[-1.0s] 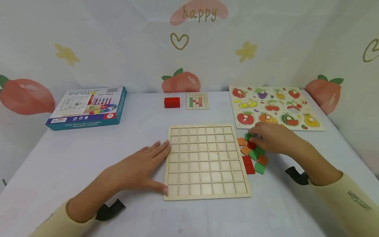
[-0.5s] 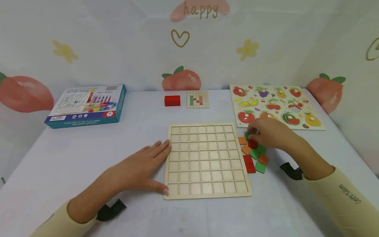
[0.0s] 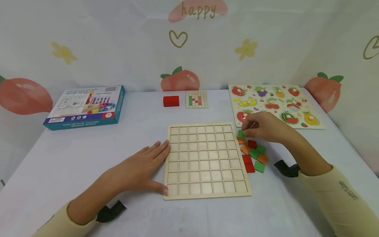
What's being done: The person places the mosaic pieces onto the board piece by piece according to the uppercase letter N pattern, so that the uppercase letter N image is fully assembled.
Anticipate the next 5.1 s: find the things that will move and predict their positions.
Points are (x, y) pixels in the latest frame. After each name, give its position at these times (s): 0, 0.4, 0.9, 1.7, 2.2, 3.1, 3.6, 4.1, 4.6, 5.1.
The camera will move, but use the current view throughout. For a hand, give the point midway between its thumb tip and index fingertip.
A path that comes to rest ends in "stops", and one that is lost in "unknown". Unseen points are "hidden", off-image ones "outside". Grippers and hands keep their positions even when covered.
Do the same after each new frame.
green square tile: (242, 134) (223, 138) (200, 140) (183, 144) stops
green square tile: (261, 149) (261, 149) hidden hidden hidden hidden (262, 149) (260, 148) (258, 146) (240, 142)
right hand: (243, 134) (224, 137) (201, 139) (183, 143) (183, 145) (244, 147) (259, 149) (259, 150) (259, 146) (239, 141)

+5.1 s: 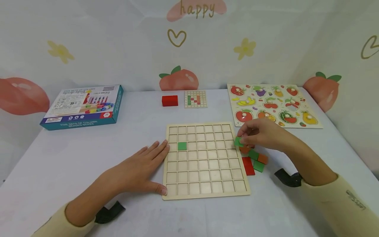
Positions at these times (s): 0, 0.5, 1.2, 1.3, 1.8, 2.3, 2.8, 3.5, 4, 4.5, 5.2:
green square tile: (239, 142) (211, 145) (188, 150) (187, 150) (182, 155) stops
green square tile: (253, 155) (253, 155) (253, 155) (253, 155) (253, 155) (253, 155) (253, 155) (253, 154) (253, 150) (244, 147) (227, 148)
right hand: (238, 140) (209, 144) (188, 147) (186, 149) (182, 154) (187, 150) (232, 149) (252, 157) (254, 149) (245, 145) (228, 147)

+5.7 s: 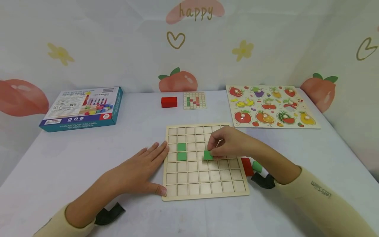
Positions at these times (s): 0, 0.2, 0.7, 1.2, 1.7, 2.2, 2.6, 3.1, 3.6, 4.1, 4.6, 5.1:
green square tile: (208, 155) (199, 158) (185, 162) (181, 166) stops
green square tile: (257, 167) (257, 167) (257, 167) (257, 167) (257, 167) (257, 167) (256, 166) (257, 165) (257, 166) (253, 159) (226, 162) (203, 166)
right hand: (208, 154) (201, 157) (186, 161) (183, 165) (191, 160) (236, 163) (254, 170) (254, 170) (253, 171) (251, 160) (226, 162) (204, 167)

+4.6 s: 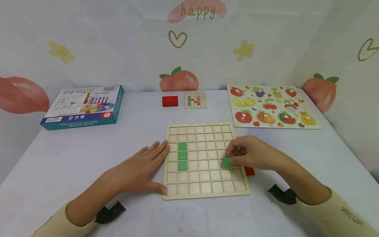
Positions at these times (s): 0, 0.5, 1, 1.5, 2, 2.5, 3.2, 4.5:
green square tile: (227, 162) (204, 165) (185, 174) stops
red square tile: (250, 171) (250, 171) (250, 171) (250, 171) (250, 171) (250, 171) (250, 160) (245, 152)
right hand: (227, 162) (205, 166) (185, 175) (182, 179) (198, 169) (245, 167) (250, 162) (247, 153)

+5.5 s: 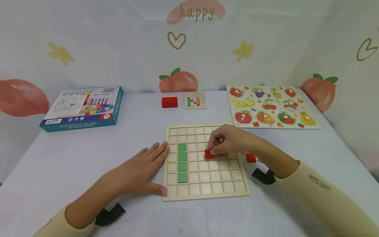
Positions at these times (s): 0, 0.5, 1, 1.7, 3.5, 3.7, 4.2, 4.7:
red square tile: (209, 154) (196, 156) (192, 156) stops
red square tile: (249, 143) (249, 143) (249, 143) hidden (244, 144) (239, 146) (225, 152) (212, 159)
right hand: (209, 153) (195, 155) (193, 156) (232, 146) (244, 143) (238, 145) (224, 151) (211, 157)

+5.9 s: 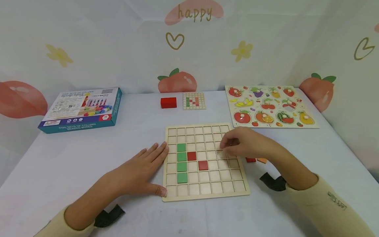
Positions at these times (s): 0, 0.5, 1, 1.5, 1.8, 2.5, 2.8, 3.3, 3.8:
red square tile: (250, 159) (250, 157) (250, 158) (247, 157) (241, 159) (226, 166) (219, 170) (215, 176) (215, 175)
right hand: (222, 153) (249, 160) (250, 159) (246, 156) (241, 158) (227, 164) (219, 168) (216, 175) (224, 167)

